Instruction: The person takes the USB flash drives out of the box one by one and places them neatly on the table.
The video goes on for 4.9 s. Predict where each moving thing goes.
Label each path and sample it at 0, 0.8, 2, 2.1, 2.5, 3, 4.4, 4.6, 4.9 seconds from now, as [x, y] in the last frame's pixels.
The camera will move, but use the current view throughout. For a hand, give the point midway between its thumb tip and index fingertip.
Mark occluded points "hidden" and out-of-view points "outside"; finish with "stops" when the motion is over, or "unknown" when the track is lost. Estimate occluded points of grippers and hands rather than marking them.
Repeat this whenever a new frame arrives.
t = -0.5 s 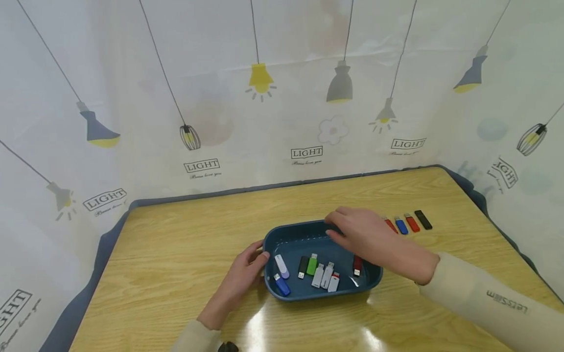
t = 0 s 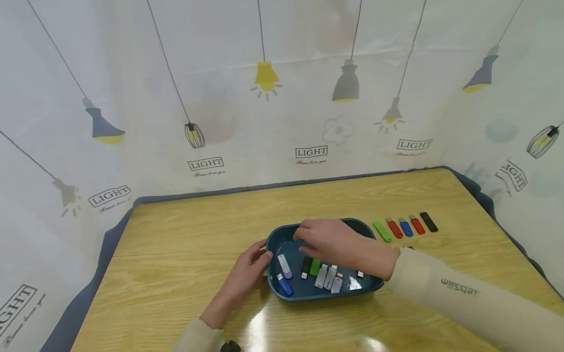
black USB flash drive: [306, 267] [304, 271] [299, 261] [299, 261] [301, 255] [303, 246] [386, 220] [397, 222] [414, 227]
right hand: [298, 243] [299, 265] [295, 253] [295, 253] [295, 251] [301, 243] [379, 221] [390, 224] [405, 229]

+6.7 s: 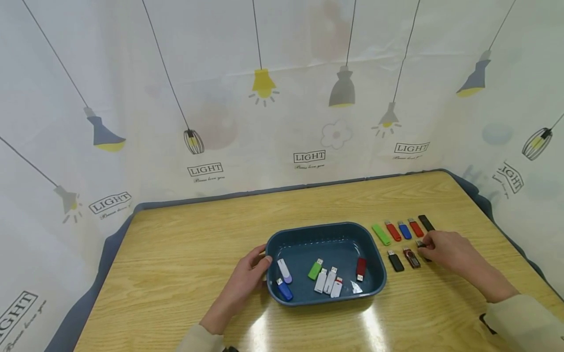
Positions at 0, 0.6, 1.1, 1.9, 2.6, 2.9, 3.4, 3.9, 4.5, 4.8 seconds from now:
green USB flash drive: [316, 269] [316, 269] [316, 269] [316, 269] [316, 269] [316, 269] [316, 269] [313, 275] [304, 267] [304, 266]
right hand: [418, 244] [418, 245] [418, 246] [399, 230] [346, 232] [325, 241] [316, 258] [309, 262] [304, 260] [300, 257]

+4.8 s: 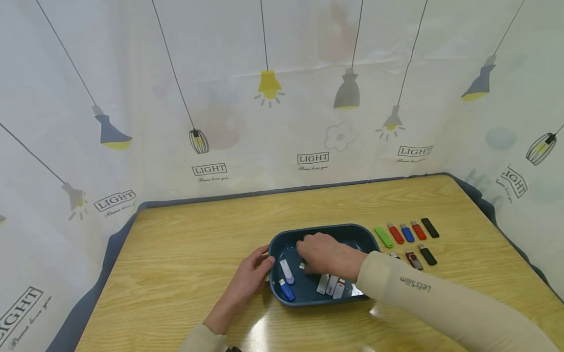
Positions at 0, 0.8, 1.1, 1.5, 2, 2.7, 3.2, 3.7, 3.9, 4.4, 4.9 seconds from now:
green USB flash drive: [307, 267] [305, 267] [305, 266] [308, 258] [320, 250] [342, 244] [377, 236] [419, 234] [428, 234] [440, 241] [440, 251]
right hand: [303, 258] [303, 261] [302, 259] [306, 254] [316, 249] [335, 244] [370, 237] [409, 235] [418, 237] [429, 241] [431, 241]

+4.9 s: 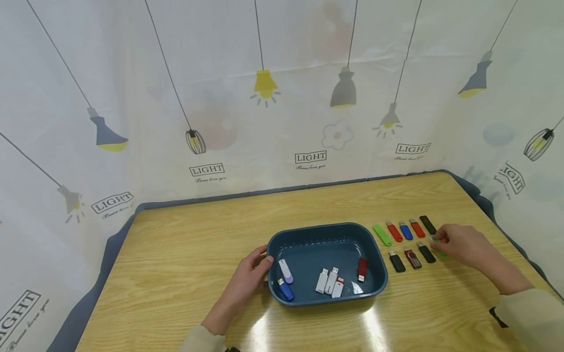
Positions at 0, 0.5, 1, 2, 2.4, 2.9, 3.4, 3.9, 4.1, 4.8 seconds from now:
dark blue plastic box: [327, 264] [327, 264] [327, 264] [327, 263] [327, 263] [307, 258] [292, 243] stops
left hand: [274, 246] [274, 246] [274, 246] [274, 246] [273, 246] [258, 243] [246, 232] [243, 226] [244, 220] [265, 242]
right hand: [429, 239] [428, 242] [429, 243] [412, 237] [377, 237] [348, 238] [331, 228] stops

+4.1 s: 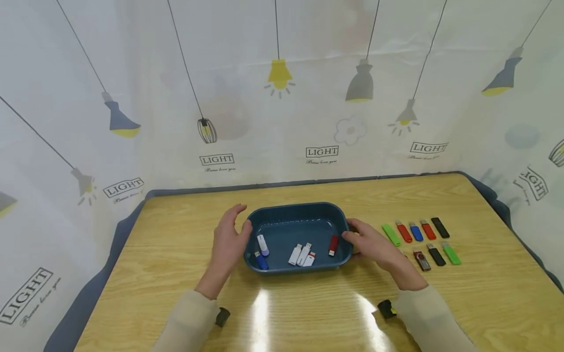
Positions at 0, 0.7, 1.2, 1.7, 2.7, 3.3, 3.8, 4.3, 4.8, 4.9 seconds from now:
white and purple USB flash drive: [263, 245] hidden hidden [279, 242] [282, 235] [249, 234] [220, 244] [211, 256] [206, 263] [206, 263]
left hand: [252, 213] [272, 235] [275, 235] [280, 236] [282, 235] [253, 233] [225, 243] [216, 254] [211, 262] [211, 263]

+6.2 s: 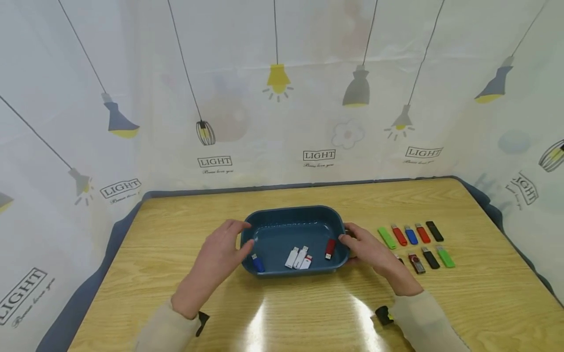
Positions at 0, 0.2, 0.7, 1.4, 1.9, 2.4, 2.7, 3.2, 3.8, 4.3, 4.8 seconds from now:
white USB flash drive: [292, 257] [292, 257] [293, 257] [292, 253] [291, 250] [291, 249] [291, 246] [281, 238] [242, 240] [206, 248] [192, 258]
left hand: [254, 233] [273, 235] [293, 243] [291, 248] [291, 248] [290, 248] [290, 246] [283, 236] [248, 238] [214, 246] [199, 255]

